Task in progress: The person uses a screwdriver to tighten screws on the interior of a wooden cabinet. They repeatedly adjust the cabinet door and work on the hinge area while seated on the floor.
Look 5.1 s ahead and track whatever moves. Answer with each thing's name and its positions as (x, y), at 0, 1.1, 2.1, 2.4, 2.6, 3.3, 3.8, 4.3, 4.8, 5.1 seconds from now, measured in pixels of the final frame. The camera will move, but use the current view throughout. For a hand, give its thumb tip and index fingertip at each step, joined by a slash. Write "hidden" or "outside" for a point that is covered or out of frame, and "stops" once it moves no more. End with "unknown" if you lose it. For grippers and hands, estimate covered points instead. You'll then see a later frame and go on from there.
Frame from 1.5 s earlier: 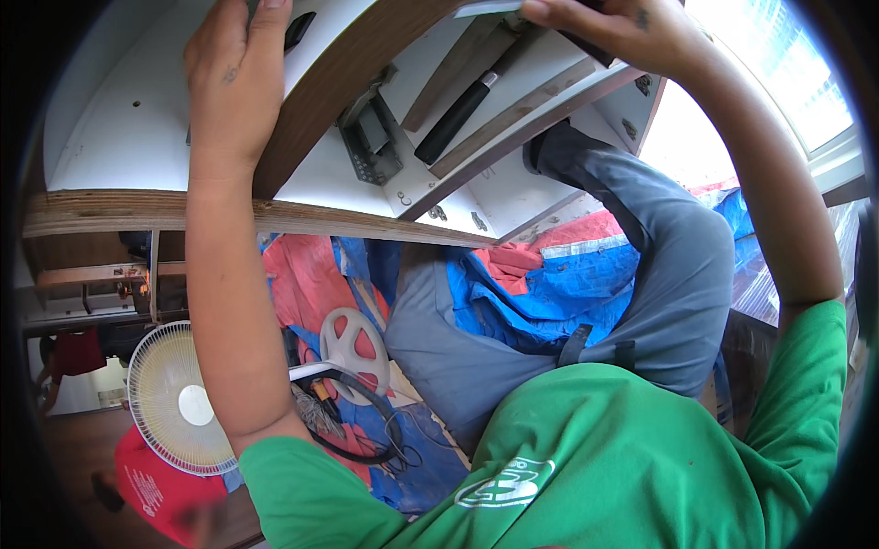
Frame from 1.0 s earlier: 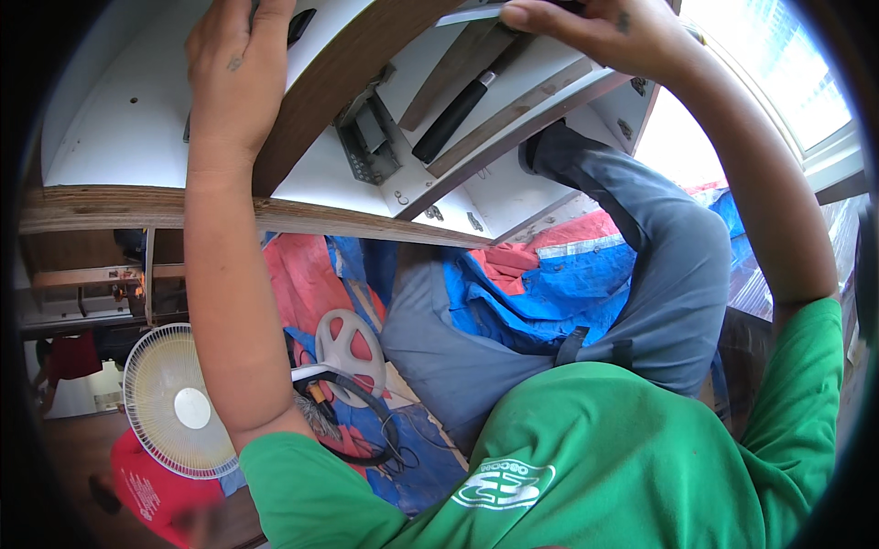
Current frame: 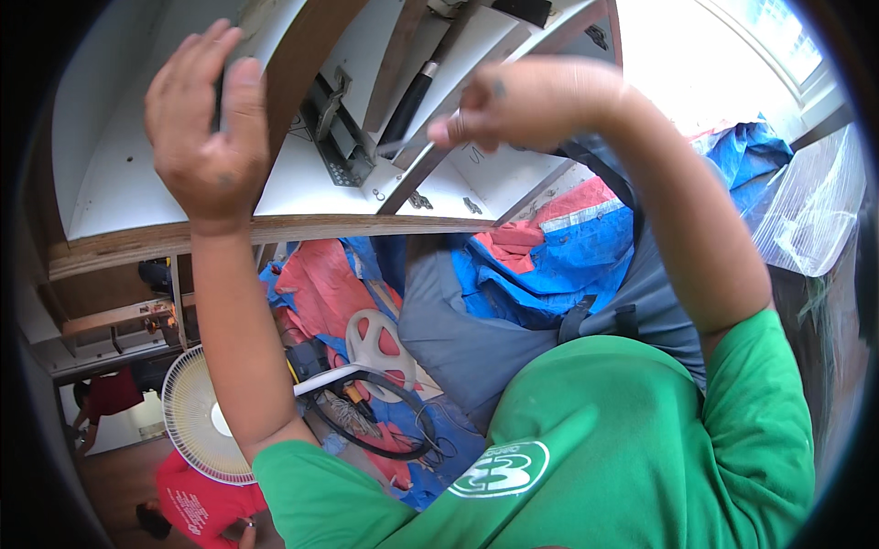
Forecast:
flat metal file with black and orange handle: (437, 135) (518, 226) (522, 220) (525, 217) (524, 218) (480, 3) outside outside outside outside
left hand: (257, 54)/(240, 17) (320, 27)/outside (347, 15)/outside (325, 45)/outside (278, 53)/outside (227, 60)/(206, 48) (229, 49)/(201, 58) (224, 52)/(203, 55) (222, 56)/(206, 49) (222, 59)/(209, 44)
right hand: (439, 140)/(497, 144) (515, 219)/(537, 244) (517, 215)/(536, 238) (518, 215)/(538, 238) (521, 214)/(532, 236) (457, 20)/(472, 15) outside outside outside outside

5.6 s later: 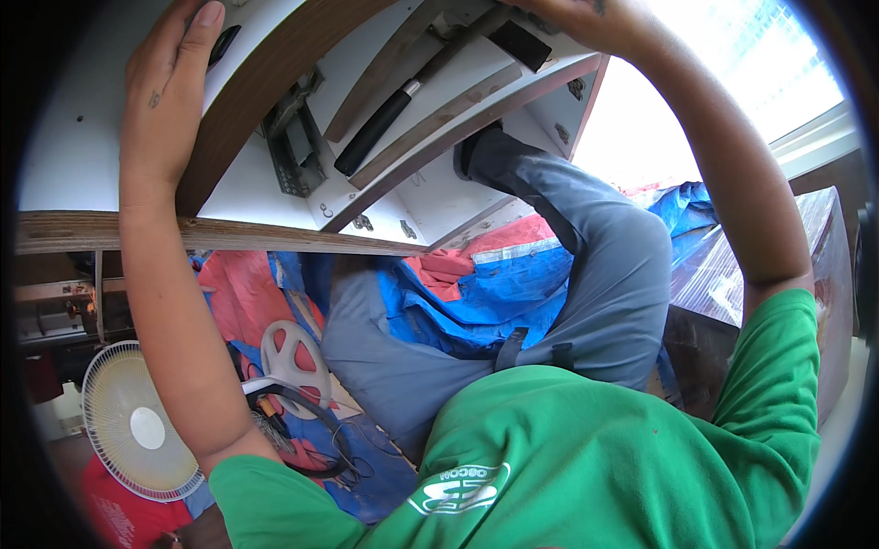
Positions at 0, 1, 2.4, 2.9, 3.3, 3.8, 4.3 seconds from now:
right hand: outside/(538, 6) outside/(511, 6) (460, 1)/(496, 11) (456, 3)/(497, 12) (450, 0)/(502, 13) (441, 1)/(503, 16) (434, 23)/(510, 33)

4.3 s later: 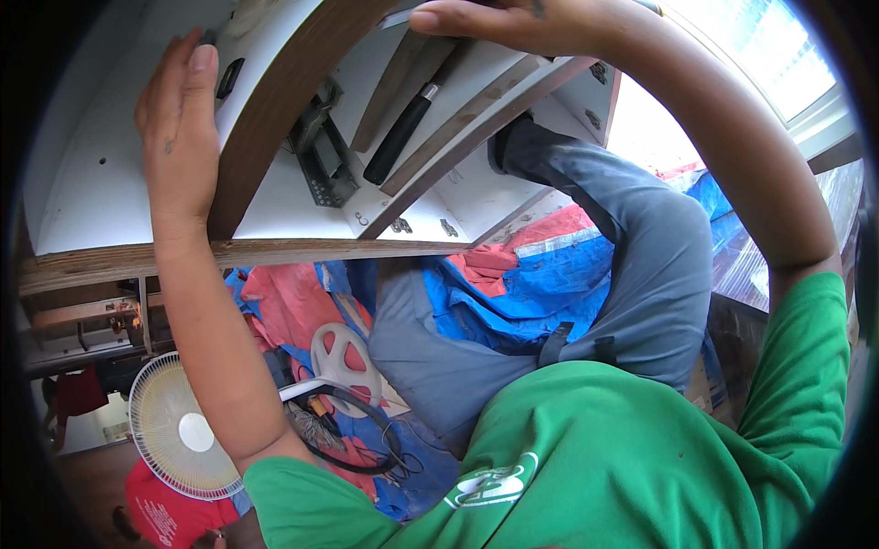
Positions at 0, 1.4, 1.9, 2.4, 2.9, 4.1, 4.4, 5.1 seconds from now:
flat metal file with black and orange handle: (426, 14) (451, 81) (468, 94) (498, 81) (562, 42) (645, 189) (645, 192) (628, 198)
right hand: (434, 28)/(515, 26) (405, 20)/(390, 18) (431, 21)/(388, 15) (478, 3)/(417, 0) outside (628, 155)/(611, 166) (628, 158)/(610, 167) (609, 165)/(596, 174)

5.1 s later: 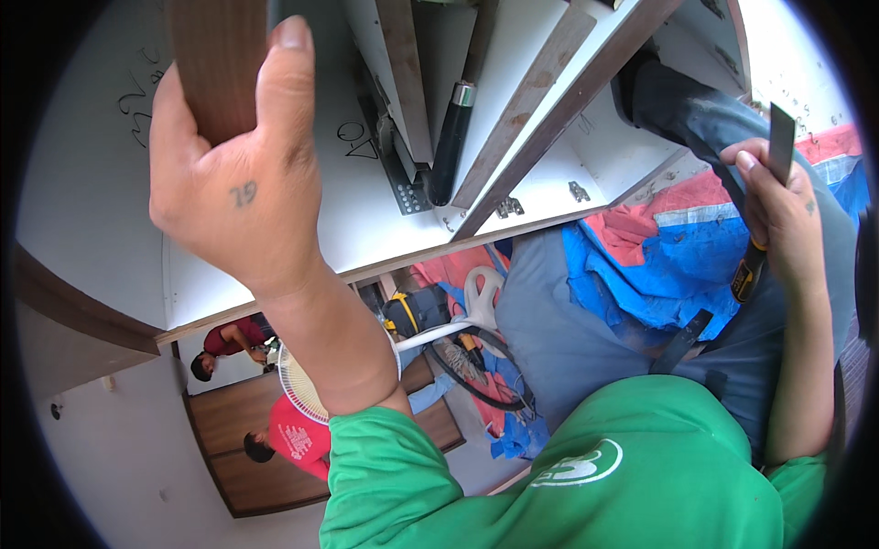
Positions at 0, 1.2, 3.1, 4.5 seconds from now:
flat metal file with black and orange handle: (766, 209) (736, 198) (708, 217) (625, 217)
right hand: (744, 153)/(728, 162) (701, 158)/(700, 168) (673, 193)/(679, 187) (626, 143)/(558, 154)

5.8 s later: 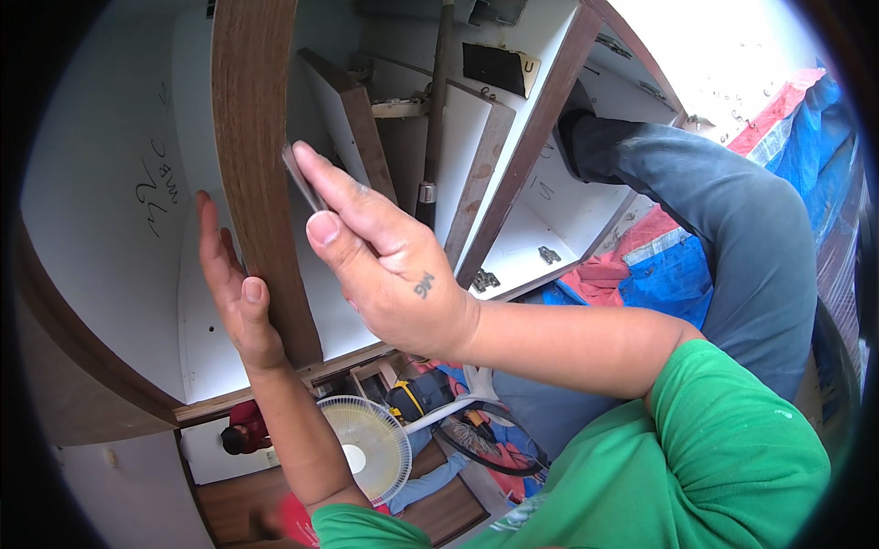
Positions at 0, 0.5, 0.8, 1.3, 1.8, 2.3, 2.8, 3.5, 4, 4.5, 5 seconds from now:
flat metal file with black and orange handle: (343, 240) (342, 229) (343, 238) (348, 255) (347, 245) (345, 240) (346, 240) (346, 242) (347, 235) (350, 223) (355, 222)
right hand: (312, 225)/(305, 158) (310, 213)/(306, 126) (313, 224)/(304, 146) (315, 237)/(305, 162) (316, 228)/(309, 154) (314, 227)/(305, 153) (311, 221)/(305, 144) (306, 218)/(299, 142) (315, 208)/(310, 137) (310, 178)/(312, 119) (319, 181)/(319, 120)

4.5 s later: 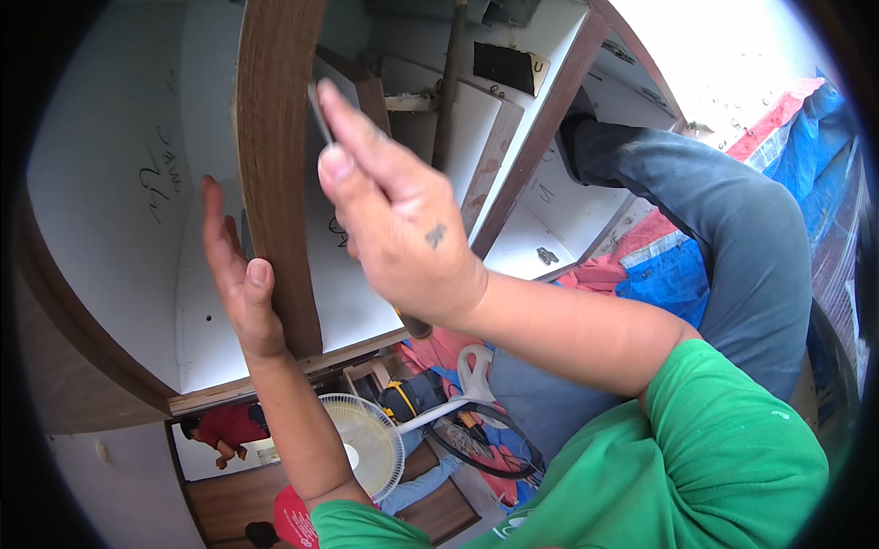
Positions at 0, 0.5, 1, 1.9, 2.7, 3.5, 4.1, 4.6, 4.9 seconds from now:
flat metal file with black and orange handle: (361, 209) (366, 208) (406, 104) (408, 160) (443, 207) (447, 309) (505, 408) (531, 416) (547, 399)
left hand: (264, 263)/(212, 184) (263, 263)/(217, 186) (274, 258)/(216, 183) (299, 208)/(217, 171) (304, 191)/(215, 165) (294, 194)/(209, 161) (465, 392)/(475, 362) (463, 420)/(470, 403) (434, 391)/(449, 372)
right hand: (325, 161)/(328, 106) (334, 165)/(334, 107) outside/(367, 26) (336, 77)/(354, 69) (360, 164)/(365, 58) (365, 266)/(345, 218) (488, 392)/(501, 378) (569, 427)/(561, 381) (613, 412)/(617, 393)

